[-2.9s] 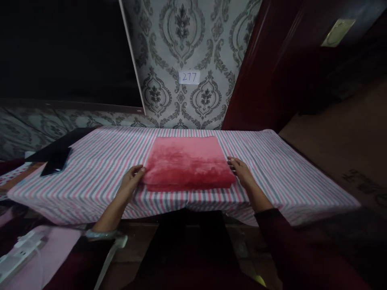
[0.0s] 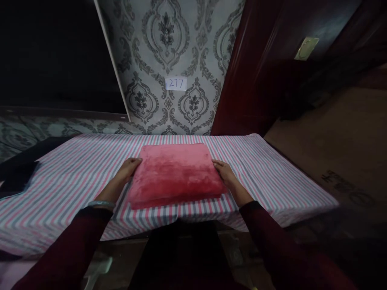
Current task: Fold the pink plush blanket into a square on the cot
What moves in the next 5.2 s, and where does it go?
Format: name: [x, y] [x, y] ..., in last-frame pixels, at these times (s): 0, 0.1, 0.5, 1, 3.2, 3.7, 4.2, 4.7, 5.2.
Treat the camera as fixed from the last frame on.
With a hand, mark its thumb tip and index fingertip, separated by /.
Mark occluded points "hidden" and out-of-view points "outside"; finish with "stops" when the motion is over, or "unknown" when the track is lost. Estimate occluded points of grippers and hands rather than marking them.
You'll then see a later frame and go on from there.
left hand: [143, 158]/[139, 161] [144, 160]/[139, 164] [145, 164]/[140, 168] [142, 163]/[138, 171] unknown
right hand: [212, 164]/[209, 161] [212, 166]/[210, 162] [214, 163]/[214, 164] [206, 165]/[206, 163] [207, 155]/[205, 150] unknown

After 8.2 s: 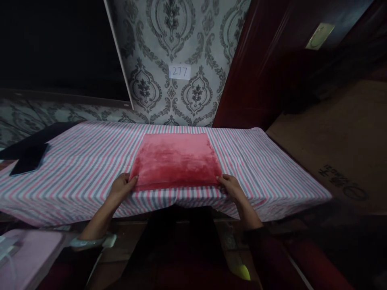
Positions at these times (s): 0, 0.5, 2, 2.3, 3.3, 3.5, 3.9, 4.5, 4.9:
right hand: [213, 175]/[218, 181] [202, 162]/[204, 151] [170, 150]/[168, 142] [170, 147]/[169, 140] [147, 148]/[147, 142] [148, 147]/[148, 142] [147, 152]/[143, 145] [140, 155]/[137, 150] [139, 151]/[137, 144]

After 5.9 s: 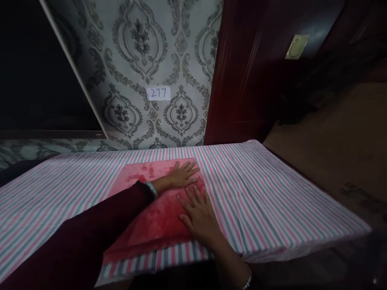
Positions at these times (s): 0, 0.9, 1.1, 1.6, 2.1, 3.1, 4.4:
left hand: [197, 181]/[200, 170] [201, 172]/[201, 165] [191, 192]/[199, 184] [179, 179]/[183, 168] [180, 175]/[183, 165] [156, 174]/[160, 166] [129, 227]/[133, 203]
right hand: [179, 216]/[177, 196] [180, 214]/[178, 196] [169, 217]/[165, 204] [163, 226]/[157, 207] [164, 224]/[158, 207] [139, 230]/[133, 212] [194, 211]/[193, 193]

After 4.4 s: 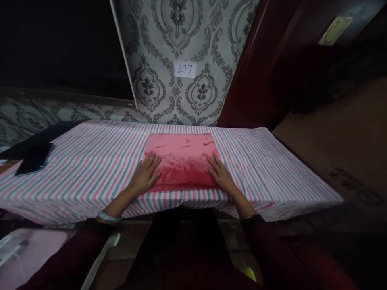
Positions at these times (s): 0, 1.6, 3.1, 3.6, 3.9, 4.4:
left hand: [160, 175]/[160, 161] [165, 130]/[160, 123] [196, 202]/[202, 185] [195, 201]/[202, 186] [196, 202]/[202, 184] [175, 198]/[181, 181]
right hand: [208, 171]/[207, 160] [217, 126]/[215, 123] [181, 165]/[173, 157] [185, 149]/[181, 142] [186, 148]/[183, 141] [155, 165]/[148, 157]

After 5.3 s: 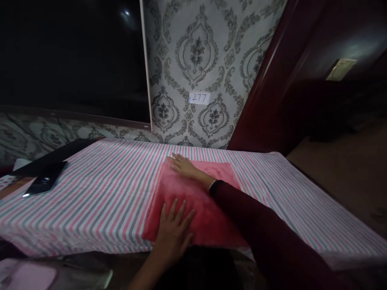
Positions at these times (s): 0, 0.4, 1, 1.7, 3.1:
left hand: [188, 228]/[195, 211] [213, 232]/[217, 212] [216, 236]/[218, 216] [240, 243]/[245, 221] [187, 202]/[185, 185]
right hand: [169, 169]/[167, 159] [195, 194]/[185, 183] unknown

